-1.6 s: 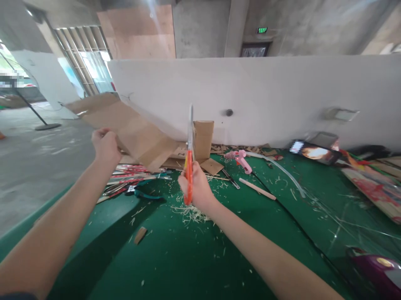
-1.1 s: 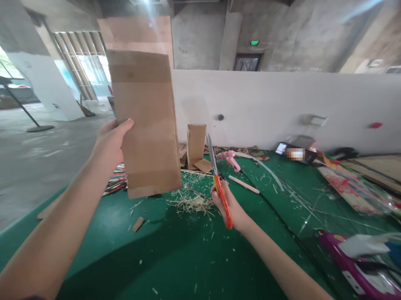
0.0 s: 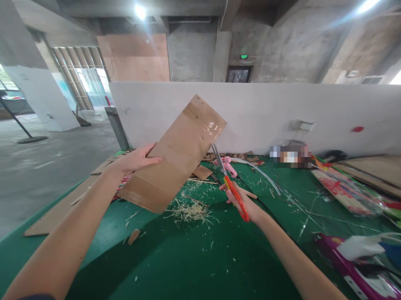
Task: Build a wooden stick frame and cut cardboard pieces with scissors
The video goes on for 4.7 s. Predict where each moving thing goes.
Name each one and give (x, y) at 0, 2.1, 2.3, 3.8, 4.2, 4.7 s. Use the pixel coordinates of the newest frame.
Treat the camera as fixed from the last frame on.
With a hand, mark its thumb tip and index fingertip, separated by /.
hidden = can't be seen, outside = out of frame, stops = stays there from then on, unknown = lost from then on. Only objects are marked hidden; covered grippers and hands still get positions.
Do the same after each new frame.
long brown cardboard sheet: (174, 155) hidden (161, 208) (150, 192) (160, 191) (160, 189)
scissors with orange and yellow handles: (227, 179) (241, 176) (244, 174) (239, 190) (231, 189) (229, 189)
right hand: (226, 190)/(223, 190) (244, 183)/(238, 187) (239, 179)/(239, 186) (246, 197)/(239, 201) (239, 199)/(232, 199) (234, 200)/(228, 198)

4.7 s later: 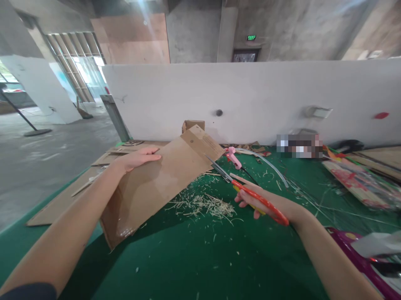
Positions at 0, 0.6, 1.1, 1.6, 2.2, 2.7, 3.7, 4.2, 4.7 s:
long brown cardboard sheet: (160, 182) (157, 187) (156, 187) (155, 188) (155, 186) (156, 186) (152, 172) (142, 186) (147, 194)
scissors with orange and yellow handles: (234, 182) (232, 181) (230, 183) (228, 183) (228, 184) (228, 184) (222, 182) (247, 170) (233, 172)
left hand: (163, 157)/(168, 154) (168, 163)/(170, 159) (167, 164)/(173, 157) (165, 165)/(171, 154) (165, 164)/(171, 157) (165, 164)/(172, 155) (155, 151)/(161, 149) (153, 170)/(155, 167) (163, 174)/(167, 165)
right hand: (239, 193)/(232, 191) (236, 193)/(231, 195) (232, 193)/(238, 203) (229, 194)/(234, 203) (226, 191)/(240, 202) (224, 193)/(239, 203) (222, 198)/(229, 200) (244, 171)/(231, 181) (216, 189)/(219, 190)

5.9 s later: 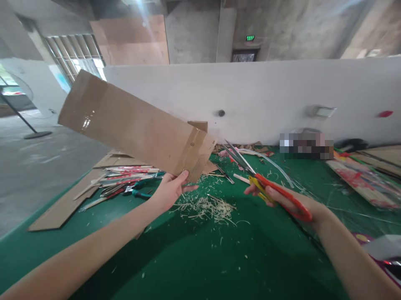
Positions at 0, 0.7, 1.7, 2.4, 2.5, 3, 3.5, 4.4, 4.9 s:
long brown cardboard sheet: (139, 127) (156, 134) (161, 137) (157, 128) (157, 128) (152, 123) (143, 120) stops
scissors with orange and yellow handles: (256, 176) (237, 189) (236, 189) (233, 190) (232, 190) (228, 193) (226, 193) (240, 173) (236, 173)
left hand: (190, 172)/(192, 165) (196, 179)/(200, 171) (195, 178)/(200, 174) (193, 178)/(196, 173) (191, 176)/(195, 171) (185, 170)/(187, 164) (182, 167)/(183, 162) (190, 177)/(192, 174) (194, 182)/(197, 178)
right hand: (265, 190)/(251, 191) (241, 207)/(240, 200) (238, 206)/(247, 205) (232, 204)/(253, 207) (231, 205)/(251, 208) (229, 208)/(244, 209) (226, 205)/(243, 209) (235, 182)/(226, 184) (213, 188)/(216, 184)

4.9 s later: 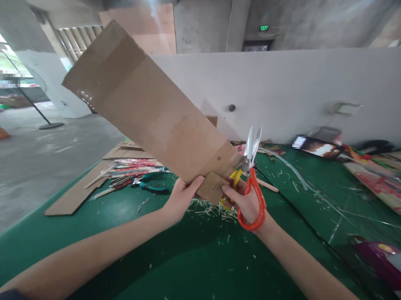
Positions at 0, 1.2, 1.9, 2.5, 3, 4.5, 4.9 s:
long brown cardboard sheet: (155, 112) (109, 98) (167, 127) (183, 146) (183, 142) (173, 124) (146, 100)
scissors with orange and yellow handles: (249, 171) (260, 174) (280, 171) (277, 171) hidden (258, 179) (248, 172)
small rectangular cardboard piece: (213, 188) (221, 195) (234, 179) (230, 182) hidden (213, 185) (196, 164)
left hand: (203, 177)/(206, 174) (185, 156)/(188, 156) (208, 185)/(213, 190) (215, 194)/(217, 182) (218, 200)/(219, 174) (213, 185)/(212, 174) (196, 165)/(192, 154)
right hand: (224, 185)/(226, 180) (228, 183)/(230, 180) (242, 176)/(250, 174) (239, 178)/(242, 172) unknown

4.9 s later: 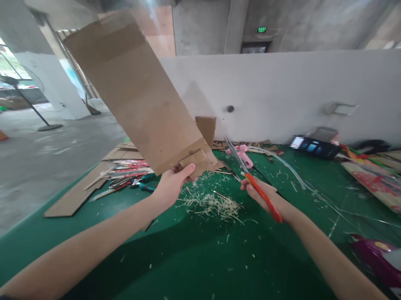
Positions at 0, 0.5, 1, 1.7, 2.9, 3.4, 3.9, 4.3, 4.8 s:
long brown cardboard sheet: (145, 102) (143, 112) (152, 120) (150, 123) (156, 118) (158, 115) (165, 111) (156, 108) (165, 110)
scissors with orange and yellow handles: (246, 172) (235, 183) (232, 185) (232, 187) (231, 190) (230, 188) (231, 189) (235, 190) (240, 192)
small rectangular cardboard piece: (195, 165) (192, 159) (197, 164) (197, 167) (199, 169) (198, 167) (198, 172) (187, 158) (190, 160)
left hand: (195, 166)/(192, 154) (192, 161)/(190, 150) (196, 165)/(194, 155) (196, 168)/(196, 159) (197, 170)/(198, 166) (196, 169)/(197, 164) (196, 171)/(199, 165) (186, 157)/(186, 154) (188, 159)/(190, 156)
right hand: (246, 187)/(241, 186) (237, 201)/(233, 204) (234, 201)/(230, 205) (230, 198)/(242, 204) (227, 198)/(238, 205) (226, 200)/(237, 205) (231, 203)/(230, 211) (236, 201)/(236, 212) (246, 199)/(244, 218)

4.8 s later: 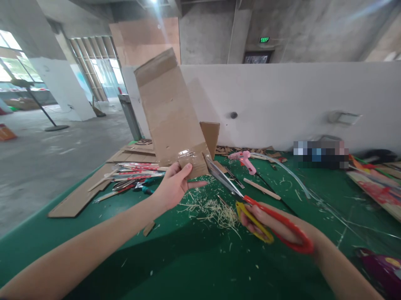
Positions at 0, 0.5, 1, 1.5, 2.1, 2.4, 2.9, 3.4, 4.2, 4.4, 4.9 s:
long brown cardboard sheet: (172, 117) (217, 109) (236, 113) (245, 94) (239, 97) (237, 100) (243, 95) (240, 96) (244, 104) (243, 106) (249, 100)
scissors with orange and yellow handles: (244, 199) (244, 198) (243, 198) (243, 197) (240, 197) (238, 198) stops
small rectangular cardboard piece: (194, 166) (195, 171) (197, 173) (197, 173) (194, 171) (195, 172) (194, 171) (195, 171) (198, 175) stops

